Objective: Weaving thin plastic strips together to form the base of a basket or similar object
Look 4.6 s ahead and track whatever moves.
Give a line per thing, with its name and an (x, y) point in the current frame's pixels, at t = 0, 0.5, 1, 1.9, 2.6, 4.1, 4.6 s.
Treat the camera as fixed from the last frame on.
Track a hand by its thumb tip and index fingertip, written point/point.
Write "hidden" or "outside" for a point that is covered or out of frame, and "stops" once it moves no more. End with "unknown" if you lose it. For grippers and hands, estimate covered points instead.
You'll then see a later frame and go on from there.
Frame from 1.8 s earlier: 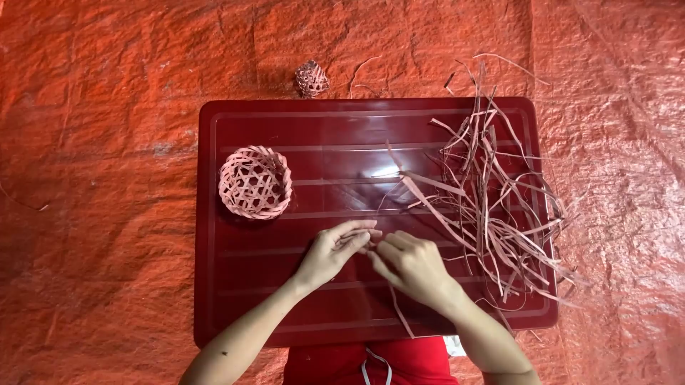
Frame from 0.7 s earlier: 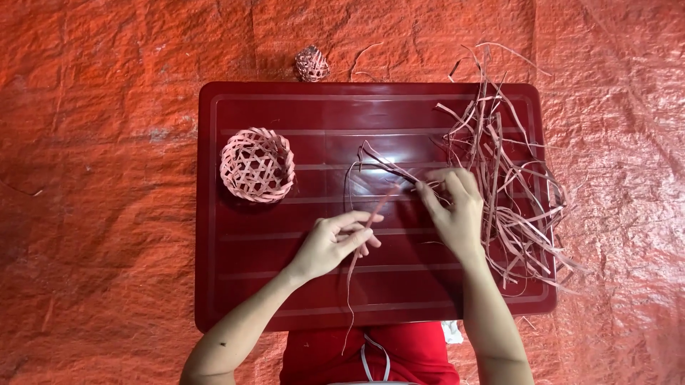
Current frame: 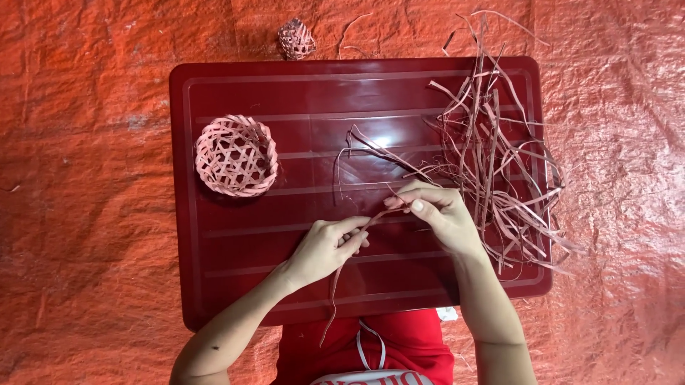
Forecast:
tapered pink plastic strip: (356, 233) (373, 247) (352, 227) (360, 220) (352, 218) (354, 221) (351, 215)
pink plastic strip with folded tip: hidden hidden hidden hidden hidden (494, 260) (359, 223)
left hand: (361, 234)/(374, 223) (372, 254)/(385, 241) (354, 216)/(360, 208) (351, 224)/(355, 212) (356, 218)/(358, 221) (351, 221)/(348, 215) (353, 216)/(349, 224)
right hand: (408, 201)/(391, 207) (415, 186)/(417, 180) (372, 231)/(365, 212) (369, 235)/(365, 240) (429, 184)/(438, 179) (541, 189)/(548, 160) (367, 246)/(365, 242)

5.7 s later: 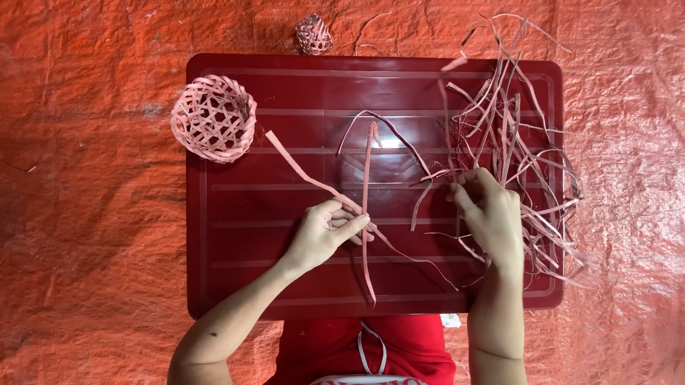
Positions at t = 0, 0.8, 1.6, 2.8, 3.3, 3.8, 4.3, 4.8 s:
tapered pink plastic strip: (362, 216) (369, 219) (376, 225) (367, 218) (374, 225) (370, 224) (348, 238) (355, 248)
pink plastic strip with folded tip: (365, 214) (374, 222) (382, 228) (372, 217) (381, 226) (379, 224) (356, 244) (365, 254)
narrow pink plastic strip: (449, 160) (401, 203) (392, 228) (382, 219) (374, 225) (380, 226) (358, 247) (366, 257)
thin dark curved strip: (392, 128) (392, 128) (392, 128) (392, 128) (392, 128) (392, 128) (392, 128) (385, 160)
left hand: (369, 220)/(365, 218) (373, 230)/(371, 226) (379, 233)/(383, 223) (370, 224)/(369, 216) (376, 234)/(375, 223) (371, 229)/(370, 224) (351, 247)/(351, 239) (356, 259)/(355, 251)
right hand: (451, 188)/(455, 184) (419, 217)/(412, 207) (408, 233)/(400, 229) (394, 234)/(398, 224) (386, 231)/(387, 236) (402, 227)/(405, 222) (422, 207)/(425, 204) (414, 195)/(432, 196)

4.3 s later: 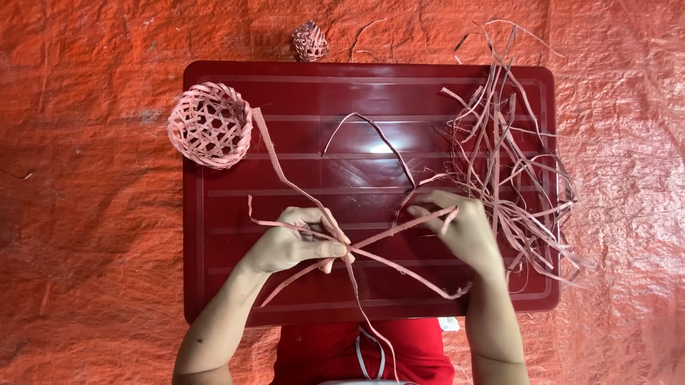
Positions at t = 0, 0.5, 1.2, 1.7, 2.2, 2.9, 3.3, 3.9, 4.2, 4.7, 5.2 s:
tapered pink plastic strip: (342, 242) (350, 251) (350, 253) (346, 251) (344, 247) (333, 217) (334, 214) (323, 209) (327, 208) (324, 203) (334, 205)
pink plastic strip with folded tip: (351, 247) (360, 258) (360, 260) (357, 255) (354, 252) (344, 219) (343, 215) (333, 208) (337, 209) (331, 204) (340, 205)
narrow pink plastic strip: (353, 250) (361, 260) (361, 263) (357, 259) (355, 255) (346, 221) (346, 217) (336, 211) (341, 211) (339, 203) (347, 203)
long pink plastic strip: hidden hidden hidden hidden (494, 221) (511, 239) (446, 240) (454, 233) (444, 233) (445, 224) (412, 222)
thin dark curved strip: (381, 133) (379, 164) (434, 118) (387, 161) stops
left hand: (346, 251)/(345, 243) (351, 263)/(350, 254) (351, 264)/(351, 257) (348, 260)/(347, 252) (342, 259)/(343, 252) (333, 228)/(333, 222) (334, 228)/(334, 220) (321, 219)/(321, 213) (326, 221)/(326, 213) (320, 213)/(321, 204) (329, 213)/(330, 204)
right hand: (416, 210)/(419, 207) (409, 198)/(426, 199) (475, 178)/(469, 193) (469, 196)/(477, 200) (494, 204)/(492, 199) (542, 235)/(544, 252) (510, 245)/(502, 241) (518, 227)/(514, 228) (500, 230)/(493, 229) (508, 222)/(504, 220) (463, 229)/(457, 219)

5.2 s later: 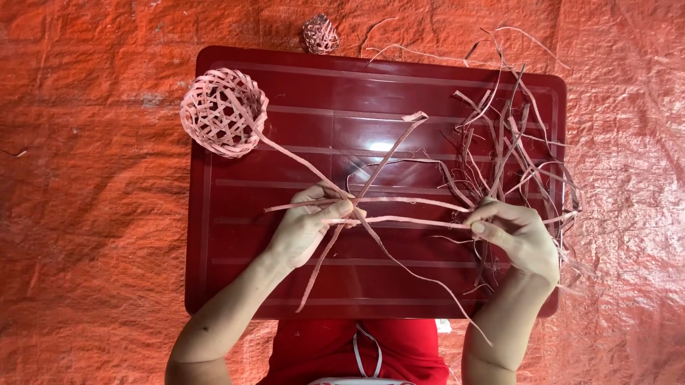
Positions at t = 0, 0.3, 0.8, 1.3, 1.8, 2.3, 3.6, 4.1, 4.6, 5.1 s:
tapered pink plastic strip: (350, 201) (361, 208) (378, 228) (381, 226) (384, 234) (384, 233) (381, 232) (382, 231) (343, 203) (342, 212)
pink plastic strip with folded tip: (356, 201) (368, 207) (388, 228) (389, 226) (394, 235) (392, 235) (396, 234) (394, 232) (351, 198) (350, 206)
narrow pink plastic strip: (363, 200) (373, 208) (389, 230) (388, 229) (387, 236) (387, 236) (385, 238) (386, 234) (352, 201) (353, 210)
long pink plastic strip: (423, 222) (395, 232) (394, 246) (374, 242) (367, 250) (372, 248) (371, 238) (366, 233) (338, 212) (342, 221)
thin dark curved strip: (412, 160) (412, 160) (412, 160) (412, 160) (412, 160) (412, 160) (412, 160) (412, 160) (412, 160) (404, 136)
left hand: (345, 208)/(345, 200) (361, 211)/(361, 205) (378, 232)/(379, 224) (381, 233)/(380, 228) (384, 241)/(385, 236) (384, 239)/(385, 233) (384, 242)/(383, 237) (379, 238)/(383, 231) (336, 204)/(345, 196) (337, 212)/(346, 204)
right hand: (474, 232)/(469, 222) (455, 244)/(448, 241) (415, 247)/(413, 247) (399, 245)/(397, 243) (400, 250)/(399, 253) (389, 249)/(399, 240) (390, 248)/(392, 237) (406, 245)/(403, 226) (428, 195)/(430, 186) (420, 191)/(420, 171)

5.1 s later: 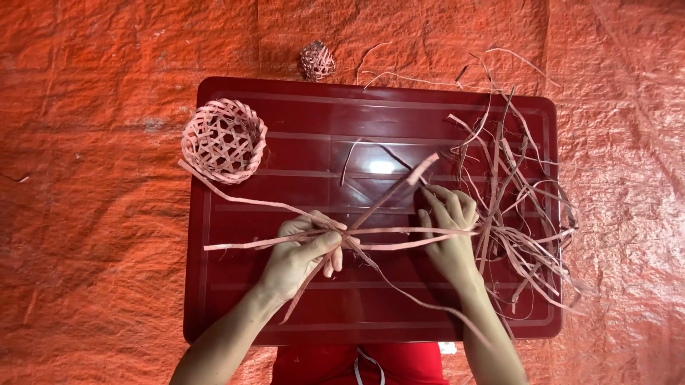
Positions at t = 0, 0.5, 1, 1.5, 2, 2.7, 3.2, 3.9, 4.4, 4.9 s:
tapered pink plastic strip: (342, 234) (351, 241) (347, 238) (368, 248) (373, 250) (359, 259) (356, 253) (360, 250) stops
pink plastic strip with folded tip: (350, 229) (360, 240) (354, 236) (377, 246) (382, 246) (368, 256) (362, 252) stops
narrow pink plastic strip: (353, 232) (361, 243) (357, 238) (378, 252) (380, 252) (369, 252) (364, 246) (362, 238) stops
long pink plastic strip: (342, 244) (349, 251) (346, 249) (367, 257) (370, 258) (368, 263) (366, 254) (369, 248) stops
thin dark curved strip: (400, 160) (409, 177) (472, 129) (459, 127) stops
left hand: (337, 234)/(346, 226) (348, 244)/(354, 237) (345, 240)/(351, 231) (366, 256)/(375, 249) (370, 262)/(379, 255) (187, 264)/(168, 215) (354, 267)/(356, 270) (350, 275)/(357, 261) (347, 275)/(361, 259) (352, 258)/(359, 257)
right hand: (419, 211)/(419, 192) (435, 205)/(437, 190) (466, 200)/(487, 184) (383, 267)/(380, 250) (387, 254)/(383, 251) (368, 256)/(369, 252) (361, 251)/(361, 249) (384, 255)/(383, 239) (390, 251)/(389, 240) (383, 244)/(380, 240)

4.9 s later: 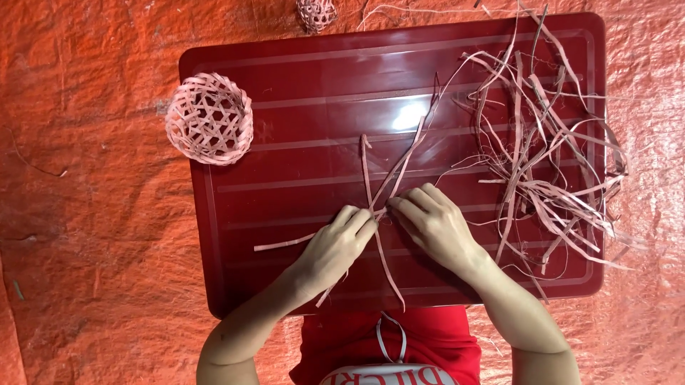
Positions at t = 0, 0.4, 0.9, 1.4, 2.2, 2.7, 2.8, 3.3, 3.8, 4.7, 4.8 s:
right hand: (396, 208)/(392, 203) (397, 210)/(390, 205) (386, 218)/(387, 204) (383, 216)/(386, 194) (383, 217)/(376, 204) (388, 219)/(385, 205) (419, 206)/(416, 189) (538, 148)/(543, 160) (510, 158)/(530, 174) (543, 148)/(551, 148) (543, 152)/(548, 152)

